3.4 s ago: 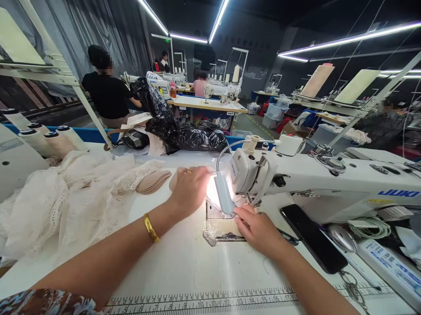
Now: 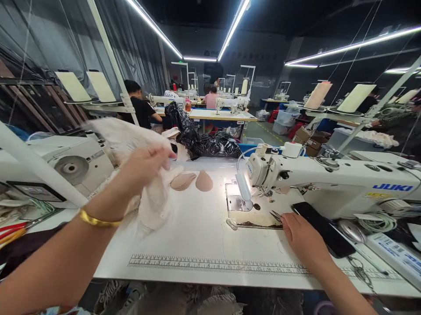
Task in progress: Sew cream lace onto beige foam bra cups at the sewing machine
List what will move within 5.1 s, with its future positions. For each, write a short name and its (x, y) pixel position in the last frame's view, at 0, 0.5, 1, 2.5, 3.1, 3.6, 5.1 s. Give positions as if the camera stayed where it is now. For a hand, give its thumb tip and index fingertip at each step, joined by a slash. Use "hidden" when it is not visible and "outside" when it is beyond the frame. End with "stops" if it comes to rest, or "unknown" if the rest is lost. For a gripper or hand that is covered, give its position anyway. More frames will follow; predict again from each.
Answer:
cream lace piece: (178, 192) (218, 212) (220, 211) (222, 244) (224, 241) (223, 241) (235, 210)
cream lace piece: (160, 224) (191, 263) (173, 228) (177, 205) stops
beige foam bra cup: (183, 180) (183, 180) (183, 180) (190, 181) (202, 185) (226, 215) (232, 209)
black thread snips: (279, 218) (227, 230) (273, 226) (293, 220) stops
right hand: (288, 220)/(286, 225) (237, 230)/(238, 237) (278, 227)/(278, 221) (242, 215)/(239, 225) (241, 216)/(239, 219) (239, 220)/(238, 223) (251, 211)/(243, 212)

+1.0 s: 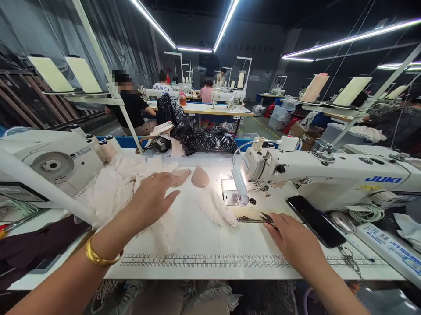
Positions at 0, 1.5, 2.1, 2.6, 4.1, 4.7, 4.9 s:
cream lace piece: (216, 207) (218, 239) (219, 236) (218, 236) (231, 205) (237, 211) (237, 212)
cream lace piece: (166, 226) (170, 205) stops
beige foam bra cup: (180, 175) (185, 176) (198, 180) (222, 210) (230, 203) (236, 209) (237, 209)
black thread snips: (268, 220) (286, 215) stops
left hand: (182, 188)/(186, 180) (197, 181)/(193, 182) (198, 178)/(196, 181) (224, 216)/(227, 208) (224, 208)/(224, 208) (238, 206)/(234, 212) (238, 207)/(235, 212)
right hand: (273, 220)/(272, 215) (237, 210)/(234, 219) (236, 210)/(234, 213) (234, 216)/(233, 218) (247, 205)/(239, 207) (254, 209)/(246, 215) (255, 210)/(247, 215)

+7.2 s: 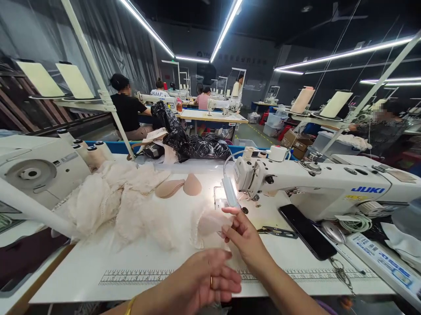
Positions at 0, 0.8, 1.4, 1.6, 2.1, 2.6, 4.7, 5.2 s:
cream lace piece: (203, 227) (210, 239) (211, 231) (214, 234) (239, 231) (236, 242) (235, 224) (236, 219)
beige foam bra cup: (214, 223) (229, 244) (229, 244) (231, 243) (241, 233) (236, 222) (233, 218) (234, 216)
left hand: (231, 252)/(236, 251) (213, 222)/(218, 220) (224, 222)/(228, 220) (223, 220)/(230, 219) (250, 247)/(256, 246) (219, 231)/(235, 245) unknown
right hand: (228, 223)/(227, 210) (249, 259)/(247, 241) (248, 254)/(250, 234) (248, 254)/(251, 232) (252, 237)/(257, 207) (247, 216)/(239, 220) (249, 222)/(241, 227) (256, 214)/(246, 212)

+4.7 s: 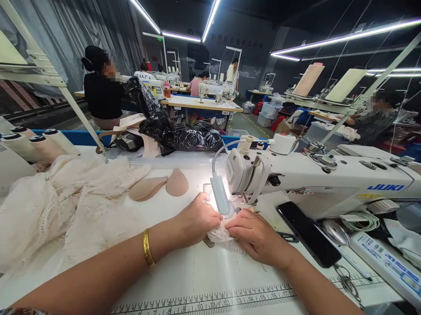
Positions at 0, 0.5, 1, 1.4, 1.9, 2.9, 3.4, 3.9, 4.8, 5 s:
cream lace piece: (225, 233) (227, 225) (230, 219) (228, 224) (225, 229) (226, 229) (225, 223) (229, 221) (225, 223) (228, 219)
beige foam bra cup: (224, 226) (225, 221) (226, 217) (225, 222) (220, 234) (225, 232) (225, 224) (229, 223) (226, 221) (227, 218)
right hand: (242, 231)/(233, 238) (251, 218)/(239, 217) (251, 211)/(243, 209) (249, 216)/(240, 214) (233, 232)/(233, 225) (249, 217)/(232, 210) (246, 216)/(230, 203) (250, 209)/(242, 207) (248, 217)/(239, 220) (246, 224)/(241, 235)

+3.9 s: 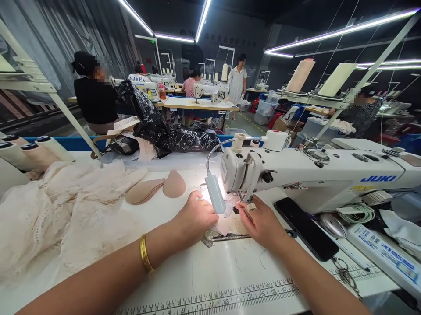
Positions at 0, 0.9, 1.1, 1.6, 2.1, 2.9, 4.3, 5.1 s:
cream lace piece: (227, 220) (222, 223) (225, 219) (213, 196) (211, 196) (203, 189) stops
cream lace piece: (95, 236) (95, 236) (95, 236) (95, 236) (95, 236) (185, 286) (182, 255) (179, 270)
beige foam bra cup: (227, 222) (224, 221) (225, 217) (210, 193) (209, 195) (204, 187) stops
beige foam bra cup: (174, 186) (174, 186) (174, 186) (174, 186) (174, 186) (174, 186) (175, 185) (184, 242)
left hand: (209, 215)/(212, 224) (210, 219)/(215, 224) (213, 231)/(221, 235) (213, 212)/(216, 220) (205, 304)/(208, 286) (176, 266)/(177, 272) (180, 191)/(182, 191) (172, 251)/(166, 250)
right hand: (247, 208)/(240, 206) (246, 216)/(237, 219) (244, 223)/(239, 233) (241, 218)/(231, 220) (241, 221)/(232, 219) (191, 298)/(190, 266) (206, 233)/(210, 245) (217, 228)/(215, 248)

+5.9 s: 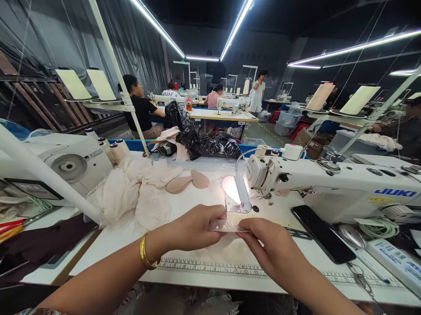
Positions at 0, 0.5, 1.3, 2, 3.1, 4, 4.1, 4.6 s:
cream lace piece: (227, 241) (234, 217) (235, 219) (240, 217) (241, 214) (216, 233) (223, 236) (228, 239)
beige foam bra cup: (228, 225) (237, 210) (240, 210) (243, 210) (240, 205) (224, 228) (227, 232) (233, 234)
left hand: (224, 233)/(219, 230) (229, 217)/(230, 224) (232, 209)/(231, 219) (245, 209)/(238, 212) unknown
right hand: (246, 233)/(239, 234) (248, 217)/(237, 222) (257, 215)/(245, 217) (257, 214)/(248, 215) (261, 214)/(253, 215) (237, 240)/(233, 228) (243, 236)/(236, 221) (246, 238)/(251, 216)

